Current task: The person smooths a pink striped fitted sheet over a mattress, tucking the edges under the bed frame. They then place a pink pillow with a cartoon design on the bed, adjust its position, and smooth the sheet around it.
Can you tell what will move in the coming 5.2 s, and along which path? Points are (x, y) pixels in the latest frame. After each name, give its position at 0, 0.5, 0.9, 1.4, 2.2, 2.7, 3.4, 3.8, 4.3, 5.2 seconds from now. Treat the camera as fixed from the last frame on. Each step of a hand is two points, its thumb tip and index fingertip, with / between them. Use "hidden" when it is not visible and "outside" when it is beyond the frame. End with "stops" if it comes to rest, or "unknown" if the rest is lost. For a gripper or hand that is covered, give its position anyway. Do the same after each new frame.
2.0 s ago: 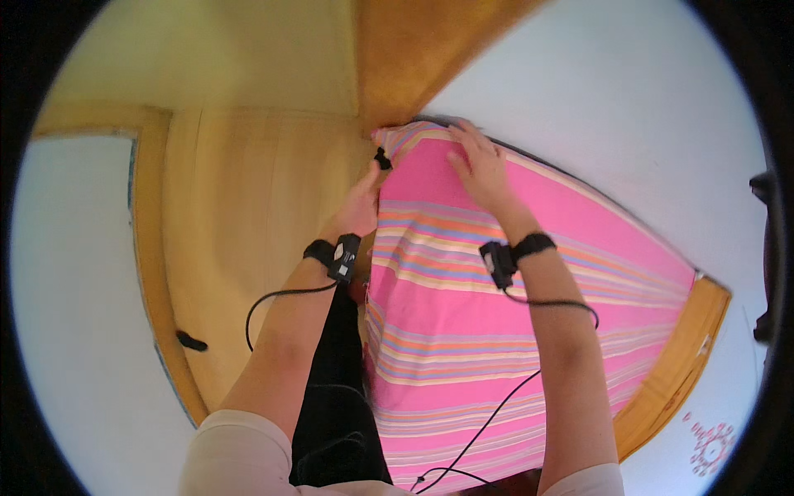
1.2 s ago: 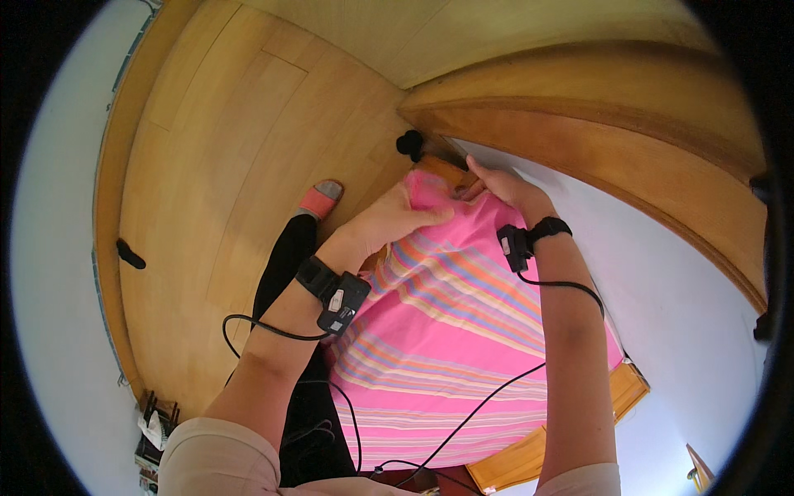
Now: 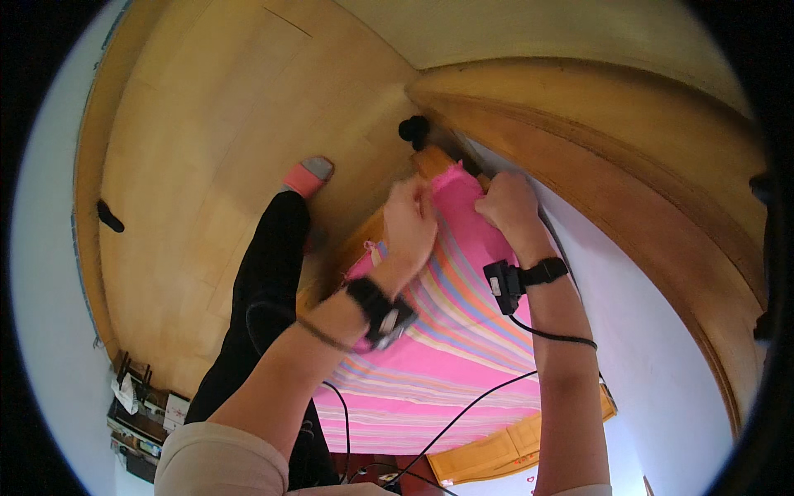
pink striped bed sheet: (447, 347) (443, 351) (442, 352) (460, 359) (466, 327) (464, 365) (455, 364) (458, 354) (453, 358) (478, 360)
left hand: (439, 197)/(427, 187) (470, 291)/(454, 226) (465, 266)/(472, 233) (477, 291)/(464, 234) (351, 310)/(346, 317) (361, 330)/(360, 334) (362, 320)/(363, 311) (364, 315)/(356, 312) (351, 334)/(355, 329) (364, 344)/(372, 344)
right hand: (485, 200)/(494, 195) (483, 198)/(476, 189) (460, 195)/(481, 210) (500, 170)/(504, 170) (465, 356)/(490, 352) (403, 348)/(434, 339) (357, 362)/(365, 337) (350, 364)/(363, 335) (350, 368)/(362, 345) (349, 384)/(369, 347)

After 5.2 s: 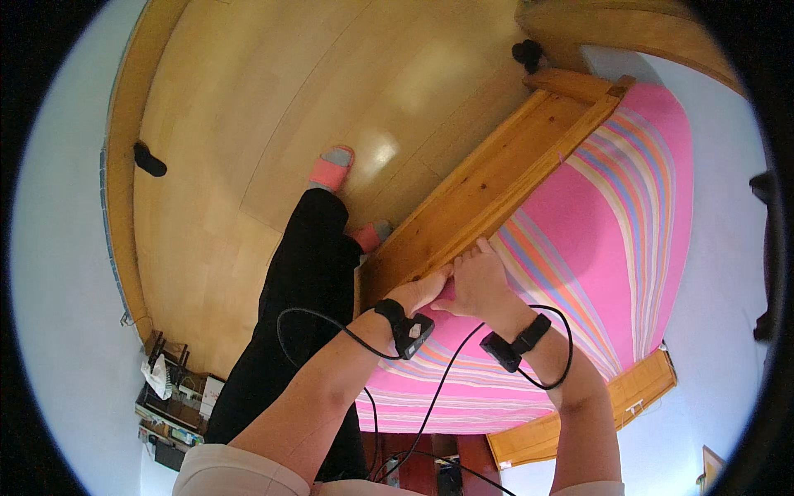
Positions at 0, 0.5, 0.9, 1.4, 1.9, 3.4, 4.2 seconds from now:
pink striped bed sheet: (571, 285) (580, 292) (528, 324) (534, 319) (583, 295) (483, 403) (483, 403)
left hand: (447, 264)/(454, 267) (447, 280)/(448, 278) (443, 246)/(437, 228) (506, 264)/(494, 188) (505, 254)/(497, 193) (392, 426)/(395, 418) (383, 409)/(393, 395)
right hand: (436, 308)/(458, 260) (441, 291)/(458, 251) (494, 171)/(509, 160) (500, 159)/(526, 154) (622, 183)/(602, 157) (460, 347)/(461, 346) (462, 335)/(455, 334)

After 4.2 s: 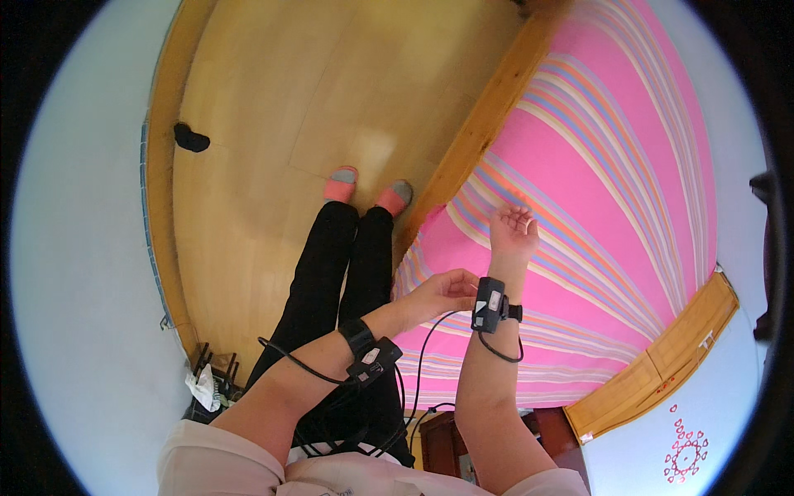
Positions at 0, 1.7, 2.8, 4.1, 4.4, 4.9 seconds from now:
pink striped bed sheet: (577, 229) (458, 335) (447, 325) (443, 324) (450, 322) (452, 316)
left hand: (476, 300)/(483, 285) (368, 307)/(368, 306) (369, 315)/(363, 311) (354, 321)/(350, 315) (361, 343)/(367, 334) (364, 342)/(375, 338)
right hand: (536, 220)/(530, 214) (416, 339)/(439, 337) (365, 346)/(365, 327) (365, 351)/(370, 332) stops

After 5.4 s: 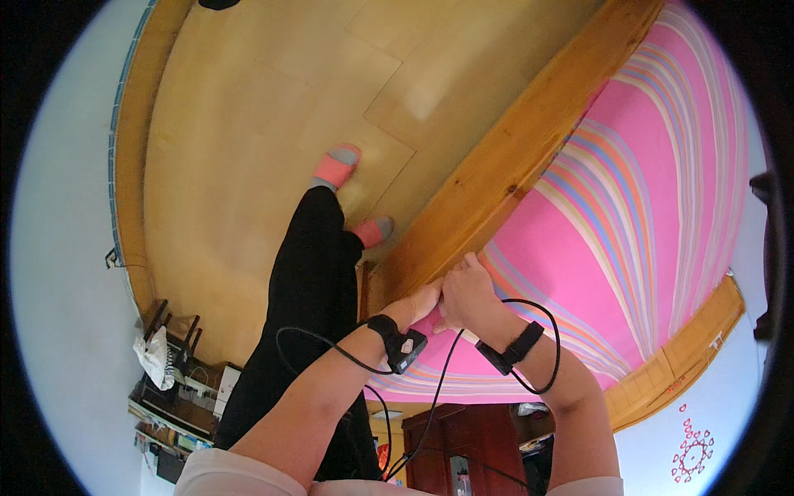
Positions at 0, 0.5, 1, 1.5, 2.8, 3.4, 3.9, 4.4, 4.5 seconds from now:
pink striped bed sheet: (595, 260) (607, 259) (610, 252) (578, 316) (578, 316) (544, 293) (574, 309) (587, 301) (593, 301)
left hand: (448, 276)/(463, 288) (451, 272)/(462, 280) (417, 280)/(416, 275) (506, 235)/(526, 213) (309, 339)/(314, 346) (294, 346)/(311, 329) (304, 350)/(325, 334) (300, 348)/(317, 329) (302, 342)/(322, 327)
right hand: (443, 332)/(461, 293) (459, 318)/(460, 280) (445, 292)/(451, 250) (394, 299)/(427, 276) (242, 255)/(249, 244) (290, 278)/(298, 276) (295, 288)/(315, 282) (320, 238)/(337, 241) (320, 237)/(338, 236)

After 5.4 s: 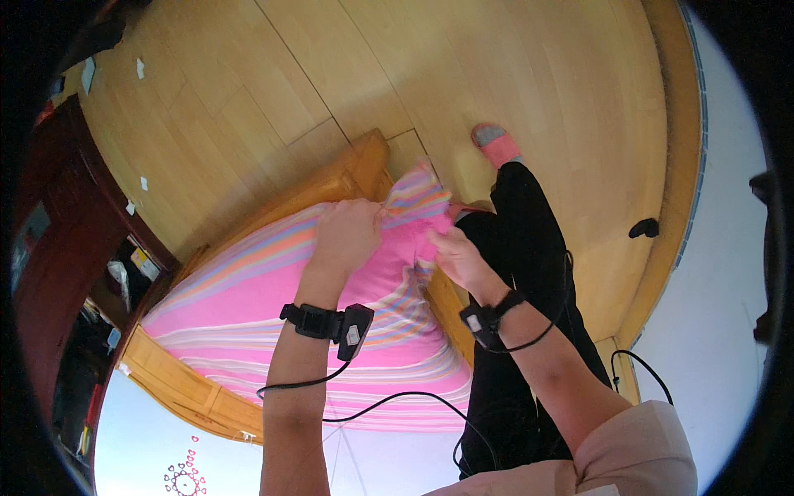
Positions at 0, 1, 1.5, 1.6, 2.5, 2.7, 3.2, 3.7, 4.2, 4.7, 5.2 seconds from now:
pink striped bed sheet: (273, 329) (330, 340) (332, 353) (332, 354) (313, 340) (318, 345) (302, 340) (355, 339) (379, 309) (356, 305) (341, 305)
left hand: (386, 215)/(375, 217) (382, 218)/(372, 216) (382, 207)/(375, 211) (382, 209)/(376, 213) (361, 233)/(354, 239) (363, 223)/(351, 223) (297, 258)/(293, 248) (455, 371)/(481, 353) (487, 390)/(502, 350) (522, 360)/(526, 326) (518, 359)/(520, 334)
right hand: (426, 232)/(410, 228) (405, 259)/(404, 245) (386, 287)/(395, 248) (387, 285)/(393, 248) (379, 294)/(375, 260) (396, 280)/(415, 234) (356, 273)/(350, 213) (392, 235)/(403, 186) (495, 255)/(495, 251) (479, 272)/(496, 252) (444, 282)/(462, 263)

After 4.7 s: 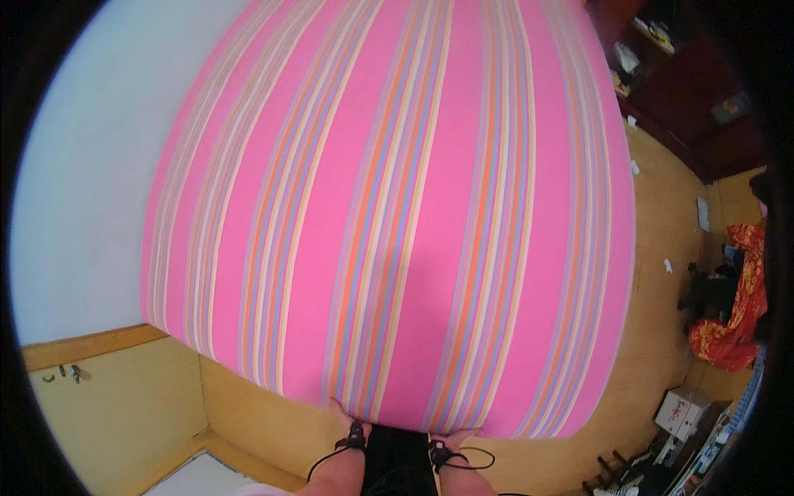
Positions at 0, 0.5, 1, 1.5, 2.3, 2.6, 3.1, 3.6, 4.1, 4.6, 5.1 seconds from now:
pink striped bed sheet: (391, 205) (392, 180) (392, 184) (388, 198) (393, 255) stops
left hand: (330, 406)/(349, 401) (316, 394)/(330, 388) (313, 377)/(327, 379) (311, 383)/(321, 387) (339, 342)/(310, 313) (321, 416)/(309, 386) (379, 390)/(373, 356) (381, 409)/(390, 379) (407, 451)/(427, 423) (400, 360)/(399, 320) (203, 326)/(186, 313)
right hand: (482, 415)/(463, 412) (475, 387)/(460, 386) (467, 376)/(456, 377) (460, 397)/(452, 395) (414, 340)/(441, 305) (428, 435)/(440, 394) (385, 357)/(399, 324) (518, 396)/(551, 387) (548, 384)/(570, 375) (502, 347)/(537, 325) (243, 379)/(233, 348)

